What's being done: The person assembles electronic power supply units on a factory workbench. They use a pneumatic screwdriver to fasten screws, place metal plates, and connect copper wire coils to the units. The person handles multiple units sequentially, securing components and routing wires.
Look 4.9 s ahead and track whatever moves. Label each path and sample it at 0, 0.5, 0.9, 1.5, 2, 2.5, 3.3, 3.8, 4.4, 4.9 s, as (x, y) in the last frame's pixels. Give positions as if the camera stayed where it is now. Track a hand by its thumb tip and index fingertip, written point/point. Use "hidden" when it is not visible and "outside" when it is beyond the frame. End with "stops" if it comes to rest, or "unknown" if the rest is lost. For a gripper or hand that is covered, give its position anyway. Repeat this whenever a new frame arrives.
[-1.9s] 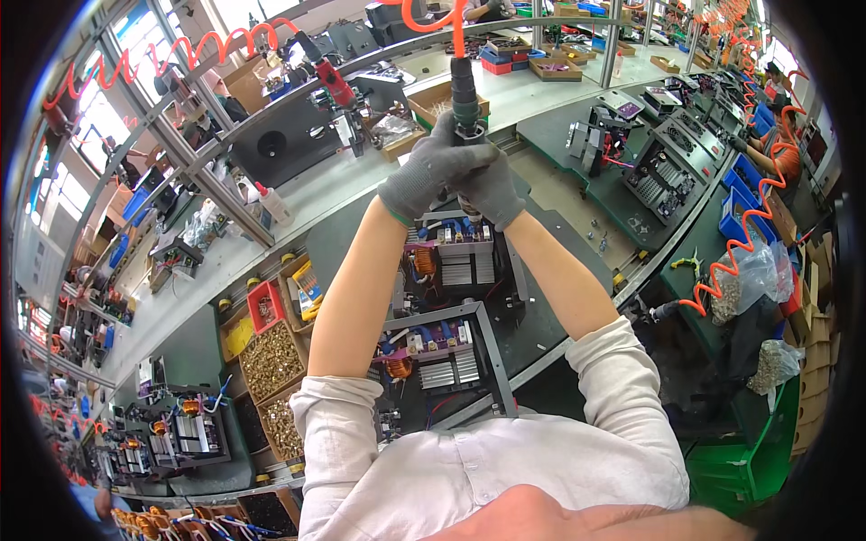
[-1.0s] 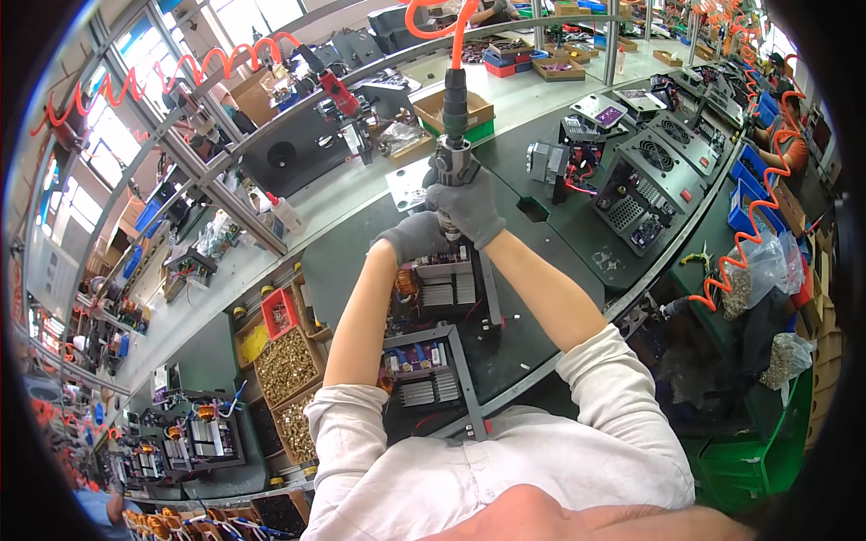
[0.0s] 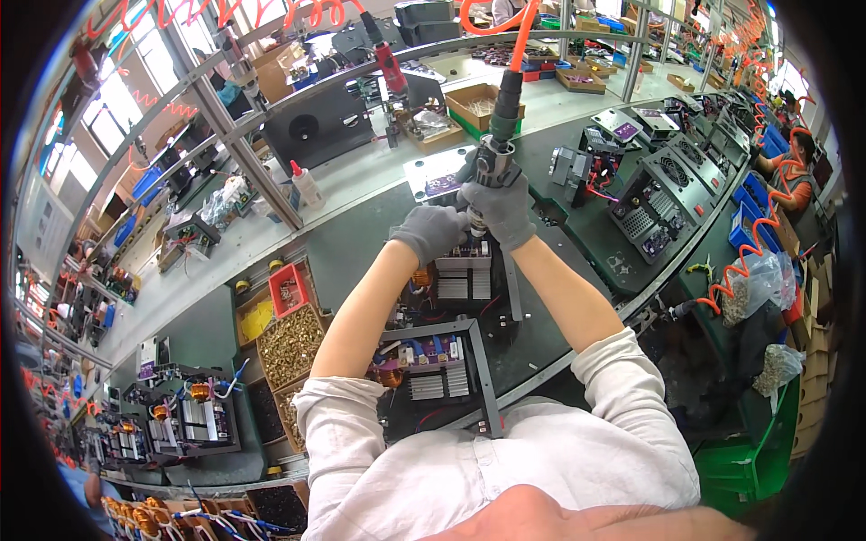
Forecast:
pneumatic screwdriver with orange hose: (494, 160) (496, 158) (484, 161) (497, 141) (667, 303) (639, 319) (649, 321) stops
black power supply unit with copper coil: (461, 276) (461, 276) (461, 276) (461, 276) (461, 276) (461, 276) (463, 280) (547, 248) (526, 261) (418, 302)
black power supply unit with copper coil: (433, 375) (433, 375) (433, 375) (433, 375) (433, 375) (433, 375) (363, 367) (412, 324) (426, 316) (322, 360)
left hand: (457, 231)/(458, 225) (460, 231)/(458, 228) (455, 230)/(447, 231) (441, 201)/(440, 199) (430, 194)/(426, 191) (449, 397)/(457, 371) (399, 444)/(394, 436) (502, 349)/(484, 365) (505, 380)/(478, 400) (329, 415)/(318, 418)
right hand: (463, 187)/(466, 169) (463, 186)/(469, 161) (455, 187)/(459, 166) (463, 169)/(469, 137) (649, 312)/(662, 288) (629, 335)/(640, 323) (500, 291)/(502, 284) (611, 243)/(599, 243) (542, 269)/(531, 256) (448, 333)/(444, 294)

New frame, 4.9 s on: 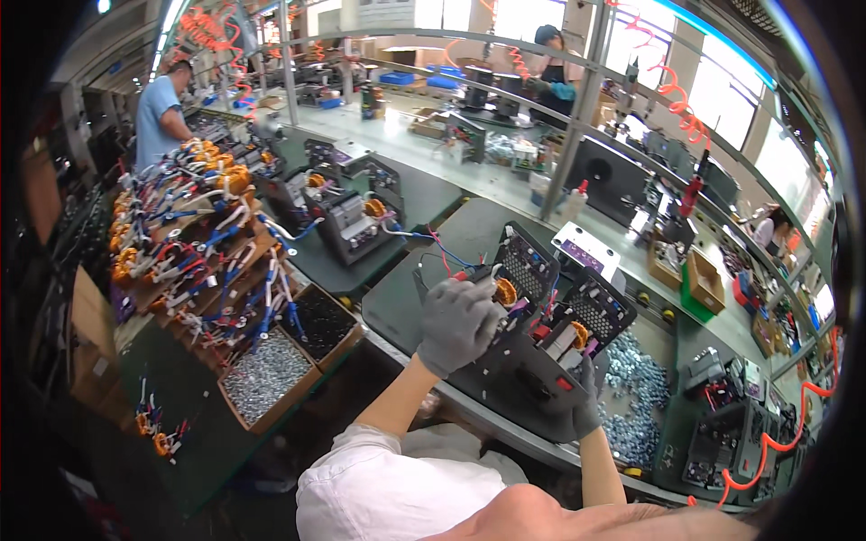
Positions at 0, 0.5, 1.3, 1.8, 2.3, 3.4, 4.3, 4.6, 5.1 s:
black power supply unit with copper coil: (575, 338) (517, 305) (527, 301) (530, 292) (535, 289) (539, 322) (545, 331) stops
black power supply unit with copper coil: (503, 291) (448, 273) stops
metal plate with purple circuit board: (585, 252) (585, 252) (585, 252) (585, 252) (551, 219) (651, 323) (626, 287) (583, 288) (600, 308)
left hand: (493, 314)/(492, 305) (521, 340)/(519, 313) (551, 343)/(548, 329) (544, 348)/(546, 334) (552, 352)/(554, 340) (522, 311)/(537, 311) (506, 284)/(520, 291) (498, 288)/(516, 294) (508, 305)/(526, 315)
right hand: (568, 373)/(585, 354) (502, 347)/(534, 323) (544, 358)/(546, 344) (576, 286)/(582, 283) (565, 248)/(566, 252) (693, 330)/(675, 321) (618, 271)/(616, 285) (603, 326)/(574, 334) (611, 347)/(574, 349)

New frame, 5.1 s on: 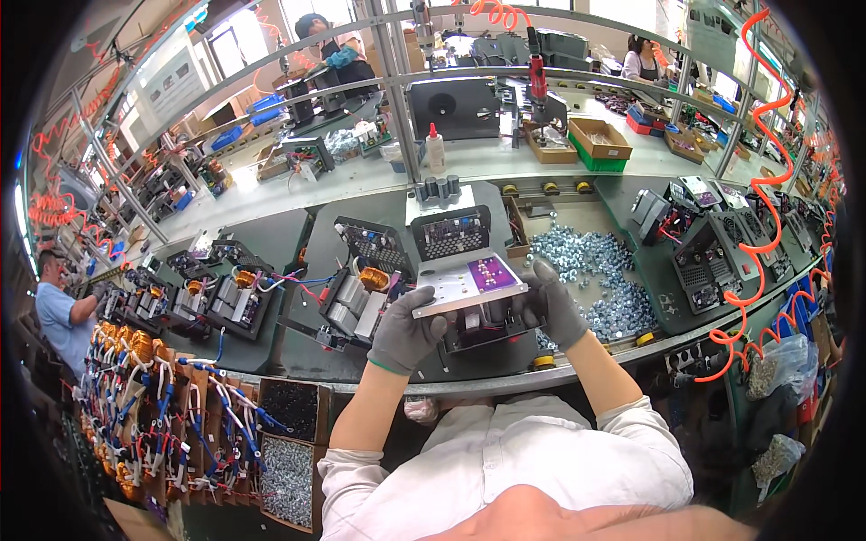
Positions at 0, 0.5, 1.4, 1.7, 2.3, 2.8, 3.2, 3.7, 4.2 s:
metal plate with purple circuit board: (468, 283) (468, 282) (473, 281) (476, 284) (484, 269) (483, 273) (484, 272) (477, 276) (430, 291)
metal plate with purple circuit board: (438, 199) (438, 199) (438, 199) (438, 199) (438, 199) (438, 204) (444, 198) (510, 129) (465, 189)
left hand: (420, 289)/(444, 286) (428, 289)/(440, 283) (443, 305)/(441, 308) (435, 306)/(445, 309) (433, 315)/(444, 323) (425, 322)/(437, 330) (428, 321)/(440, 328) (452, 306)/(463, 306) (310, 336)/(296, 328)
right hand: (540, 262)/(508, 284) (513, 275)/(501, 276) (512, 282)/(503, 271) (519, 237)/(513, 233) (448, 213)/(457, 206) (439, 238)/(432, 217) (464, 205)/(460, 201) (537, 143)/(539, 138) (519, 194)/(525, 178)

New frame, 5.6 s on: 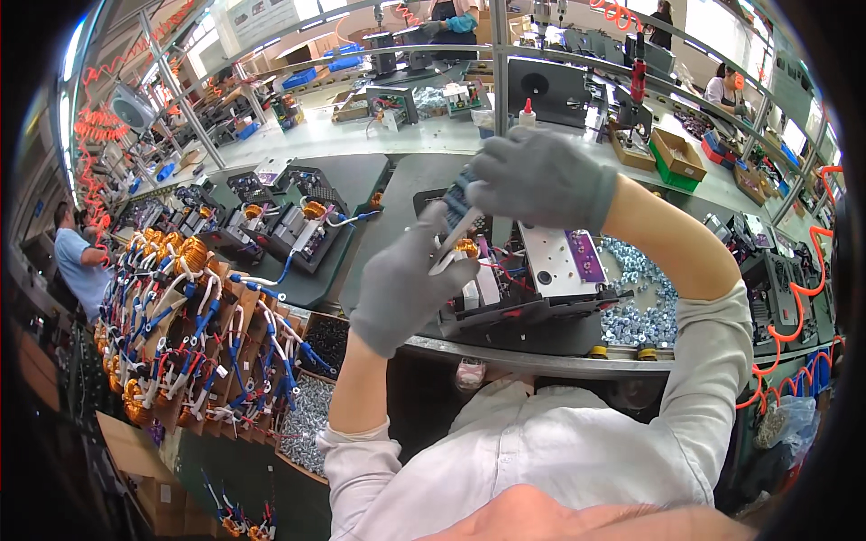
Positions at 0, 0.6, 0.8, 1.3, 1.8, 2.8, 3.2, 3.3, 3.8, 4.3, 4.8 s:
pneumatic screwdriver with orange hose: (701, 395) (701, 395) (701, 395) (701, 395) (701, 395) (701, 395) (703, 394) (710, 389) (754, 335) (751, 286) (725, 268)
metal plate with purple circuit board: (460, 216) (442, 258) (452, 260) (464, 255) (465, 263) stops
left hand: (447, 249)/(433, 214) (397, 267)/(416, 267) (406, 265)/(427, 267) (434, 261)/(444, 276) (438, 283)/(431, 275) (366, 324)/(355, 316) (336, 341)/(333, 330) (330, 341)/(331, 332) (287, 334)/(297, 330) (494, 292)/(522, 302) (552, 296)/(577, 305)
right hand: (495, 195)/(486, 189) (476, 244)/(476, 256) (489, 255)/(490, 265) (498, 265)/(496, 260) (512, 244)/(516, 235) (681, 416)/(685, 412) (690, 401)/(701, 396) (697, 398)/(706, 395) (694, 308)/(725, 300) (701, 331)/(740, 289) (675, 360)/(702, 342)

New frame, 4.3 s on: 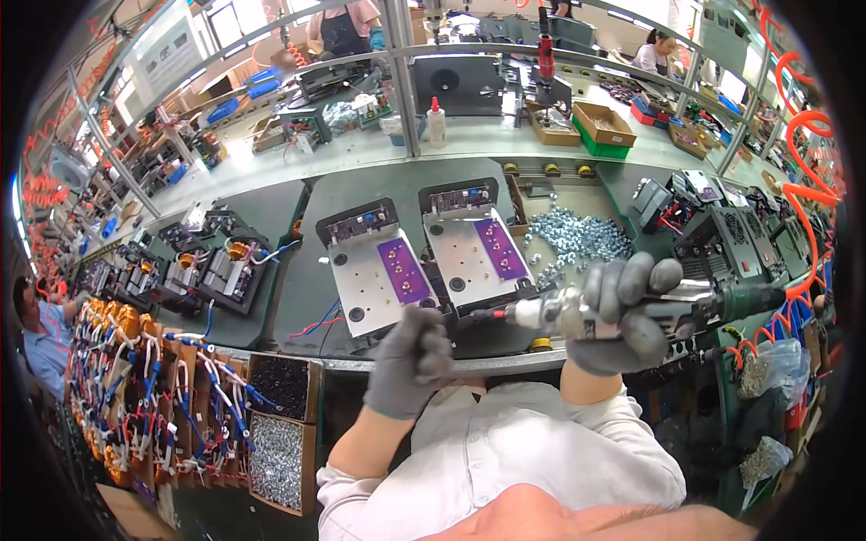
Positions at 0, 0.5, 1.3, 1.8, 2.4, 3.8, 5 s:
pneumatic screwdriver with orange hose: (649, 306) (631, 346) (379, 181) (355, 197) (331, 202) (359, 216) (505, 281)
left hand: (398, 311)/(428, 318) (460, 305)/(488, 312) (315, 353)/(337, 329) (303, 362)/(311, 343) (302, 355)/(316, 340) (296, 366)/(304, 350) (373, 343)/(400, 332)
right hand: (626, 329)/(669, 275) (593, 368)/(626, 343) (345, 214)/(348, 187) (331, 225)/(329, 201) (316, 231)/(316, 208) (336, 254)/(330, 233) (491, 319)/(496, 240)

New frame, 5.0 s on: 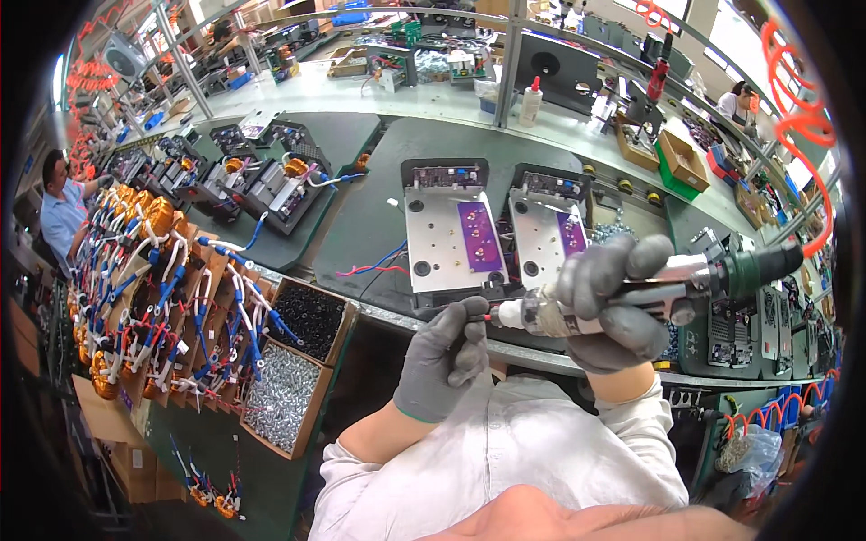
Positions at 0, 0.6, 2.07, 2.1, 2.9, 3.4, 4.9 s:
pneumatic screwdriver with orange hose: (643, 293) (716, 288) (596, 170) (594, 169) (694, 192) (709, 321) (615, 205)
left hand: (444, 306)/(477, 303) (542, 281)/(530, 291) (542, 300)/(523, 296) (542, 301)/(523, 297) (477, 193)/(494, 193) (536, 280)/(567, 292) (504, 325)/(514, 348)
right hand: (610, 323)/(650, 254) (696, 301)/(732, 270) (560, 181)/(567, 157) (557, 181)/(564, 157) (665, 195)/(688, 155) (694, 340)/(724, 303) (575, 222)/(583, 190)

